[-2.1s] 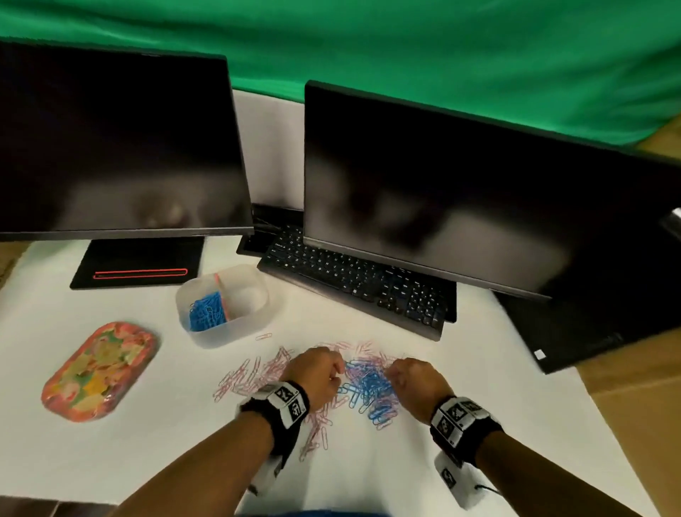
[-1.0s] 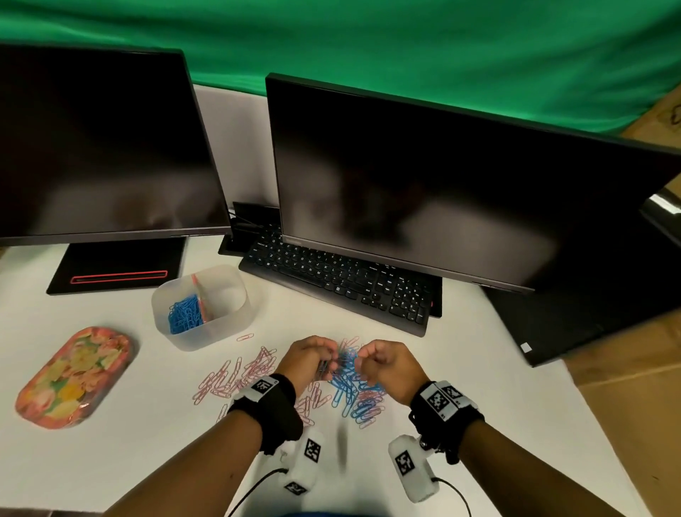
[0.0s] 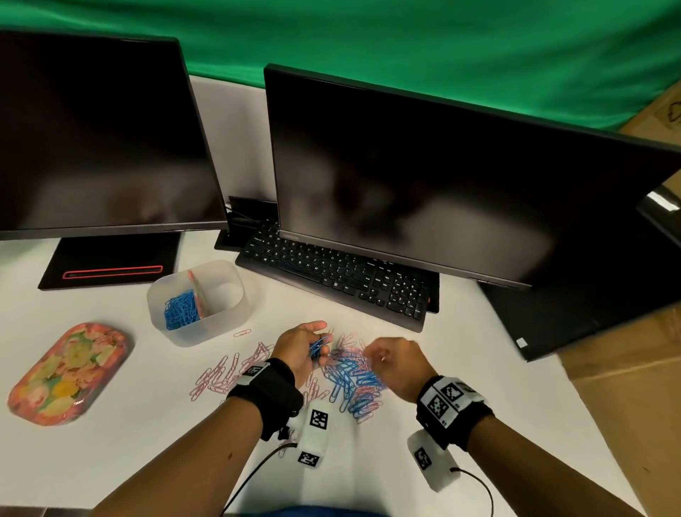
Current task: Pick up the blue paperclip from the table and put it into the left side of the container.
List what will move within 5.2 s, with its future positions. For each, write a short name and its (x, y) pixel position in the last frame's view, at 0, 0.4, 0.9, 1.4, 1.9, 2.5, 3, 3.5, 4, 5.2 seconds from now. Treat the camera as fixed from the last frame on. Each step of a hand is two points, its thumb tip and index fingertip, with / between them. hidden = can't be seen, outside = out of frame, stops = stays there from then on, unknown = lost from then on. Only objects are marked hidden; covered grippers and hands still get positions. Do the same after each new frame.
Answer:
bunch of blue paperclips: (317, 348) hidden hidden hidden (325, 362) (266, 344) (174, 296) hidden hidden hidden
left hand: (313, 344)/(325, 329) (332, 362)/(329, 368) (335, 380)/(331, 370) (323, 381)/(324, 372) (320, 368)/(322, 368) (263, 353)/(268, 354) (198, 308)/(206, 305) (168, 287)/(170, 287) (325, 389)/(351, 356) (271, 381)/(282, 358)
right hand: (374, 358)/(363, 359) (348, 393)/(337, 390) (370, 376)/(364, 378) (374, 373)/(369, 374) (361, 352)/(356, 353) (307, 321)/(294, 316) (251, 312)/(241, 305) (225, 299)/(213, 294) (355, 383)/(367, 354) (319, 317)/(306, 307)

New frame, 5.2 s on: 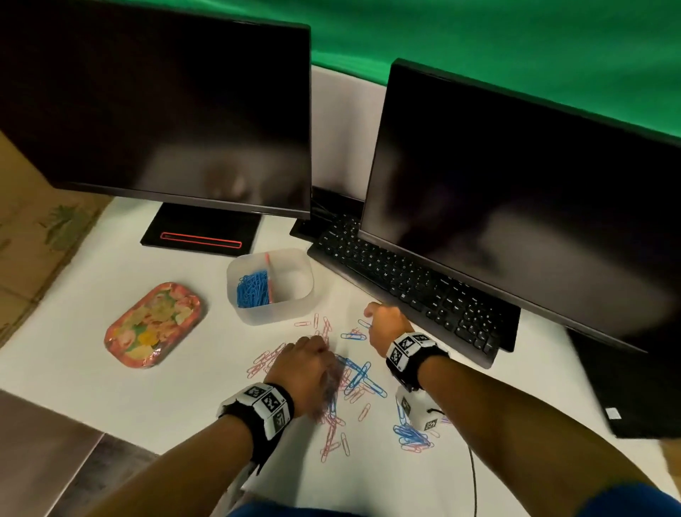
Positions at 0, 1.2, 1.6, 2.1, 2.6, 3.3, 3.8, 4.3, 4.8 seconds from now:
bunch of blue paperclips: hidden (325, 335) (305, 335) (279, 334) hidden hidden hidden hidden hidden
left hand: (324, 380)/(337, 360) (320, 335)/(336, 331) (329, 364)/(321, 368) (304, 330)/(303, 341) (232, 232)/(247, 247) (316, 355)/(314, 360) (319, 391)/(312, 394) (305, 377)/(312, 376) (311, 366)/(321, 360)
right hand: (380, 326)/(368, 312) (359, 360)/(366, 358) (368, 362)/(366, 353) (360, 351)/(363, 351) (257, 275)/(259, 277) (363, 310)/(349, 316) (361, 348)/(352, 337) (363, 355)/(353, 354) (367, 360)/(364, 359)

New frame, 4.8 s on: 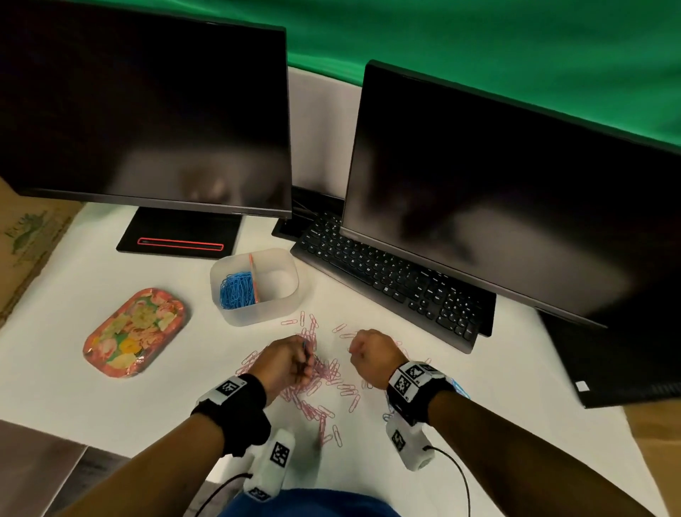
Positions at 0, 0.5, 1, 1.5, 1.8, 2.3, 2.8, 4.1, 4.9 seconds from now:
bunch of blue paperclips: hidden hidden hidden hidden (379, 393) (314, 338) (235, 281) hidden hidden
left hand: (300, 362)/(310, 355) (387, 384)/(384, 391) (375, 399)/(378, 398) (377, 404)/(375, 399) (360, 393)/(367, 397) (315, 343)/(322, 344) (223, 287)/(236, 283) (363, 372)/(380, 374) (366, 353)/(375, 355)
right hand: (355, 353)/(351, 352) (441, 399)/(435, 392) (422, 405)/(422, 421) (418, 416)/(409, 405) (403, 412)/(396, 406) (363, 361)/(358, 351) (254, 276)/(247, 280) (393, 434)/(391, 430) (407, 392)/(400, 395)

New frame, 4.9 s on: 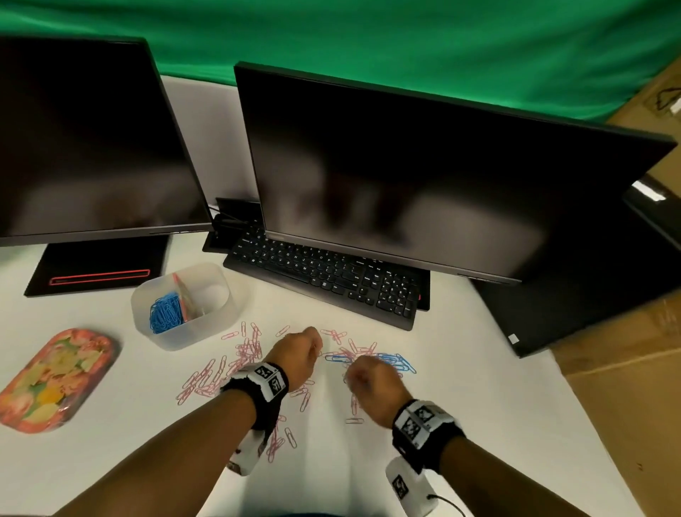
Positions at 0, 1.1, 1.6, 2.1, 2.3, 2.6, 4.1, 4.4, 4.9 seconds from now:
bunch of blue paperclips: hidden (338, 358) (336, 360) (226, 327) (164, 306) hidden hidden hidden hidden
blue paperclip: hidden hidden (421, 342) (261, 312) (186, 296) hidden hidden hidden hidden
left hand: (309, 350)/(318, 350) (334, 360)/(347, 353) (340, 346)/(347, 353) (229, 299)/(238, 310) (158, 285)/(170, 289) (143, 280)/(153, 290) (348, 376)/(353, 370) (338, 375)/(343, 365) (333, 366)/(342, 367)
right hand: (353, 379)/(345, 384) (409, 366)/(406, 362) (420, 352)/(413, 349) (269, 323)/(274, 341) (193, 308)/(208, 317) (164, 306)/(175, 296) (382, 374)/(379, 373) (385, 372)/(383, 376) (398, 373)/(397, 361)

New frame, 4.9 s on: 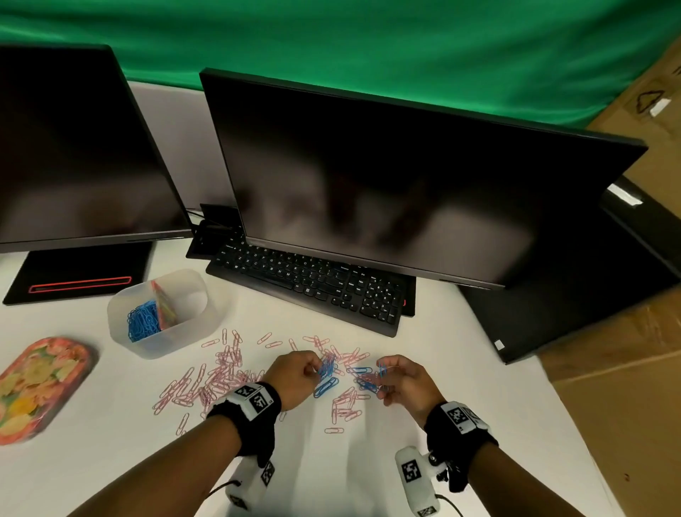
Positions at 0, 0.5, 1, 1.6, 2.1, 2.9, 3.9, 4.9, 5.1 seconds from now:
bunch of blue paperclips: (325, 370) (300, 368) hidden hidden hidden (112, 334) hidden hidden hidden
left hand: (313, 374)/(322, 375) (298, 364)/(307, 358) (285, 359)/(291, 369) (275, 437)/(254, 444) (256, 465)/(257, 463) (119, 330)/(128, 318) (249, 346)/(254, 348) (315, 385)/(318, 388) (308, 374)/(322, 362)
right hand: (377, 381)/(378, 369) (388, 372)/(384, 365) (365, 369)/(355, 360) (350, 353)/(348, 354) (301, 357)/(297, 357) (171, 302)/(161, 303) (325, 330)/(312, 334) (379, 398)/(366, 390) (395, 388)/(379, 379)

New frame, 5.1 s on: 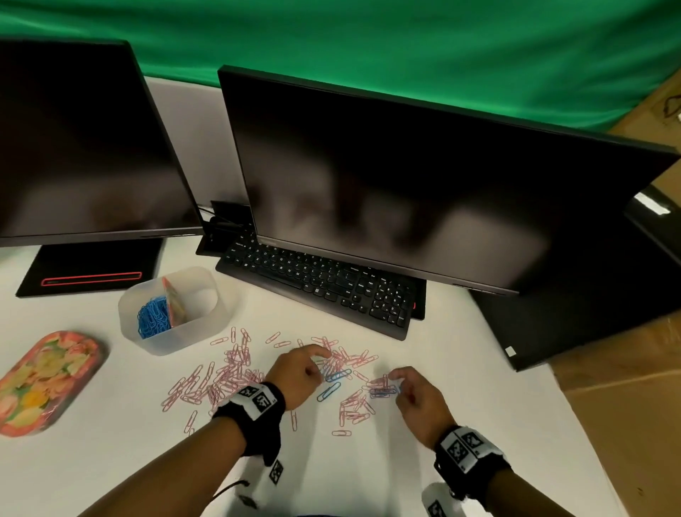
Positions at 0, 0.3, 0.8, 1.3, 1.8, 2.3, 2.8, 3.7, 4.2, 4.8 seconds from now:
bunch of blue paperclips: hidden hidden hidden (334, 370) (343, 366) (356, 357) (356, 356) (356, 354) (299, 339) (123, 314)
bunch of blue paperclips: hidden (406, 388) (404, 377) (402, 366) (399, 355) (418, 366) (404, 374) (380, 386) (319, 331) hidden
left hand: (317, 375)/(331, 364) (317, 361)/(320, 361) (326, 369)/(329, 374) (329, 383)/(326, 384) (346, 359)/(361, 355) (365, 359)/(365, 363) (350, 363)/(354, 355) (346, 348)/(361, 356) (298, 316)/(314, 327) (115, 281)/(127, 293)
right hand: (404, 392)/(388, 382) (399, 377)/(404, 377) (348, 371)/(338, 365) (351, 364)/(349, 367) (402, 356)/(394, 347) (406, 367)/(399, 368) (393, 385)/(393, 387) (390, 384)/(389, 384) (331, 341)/(329, 344) (153, 305)/(159, 305)

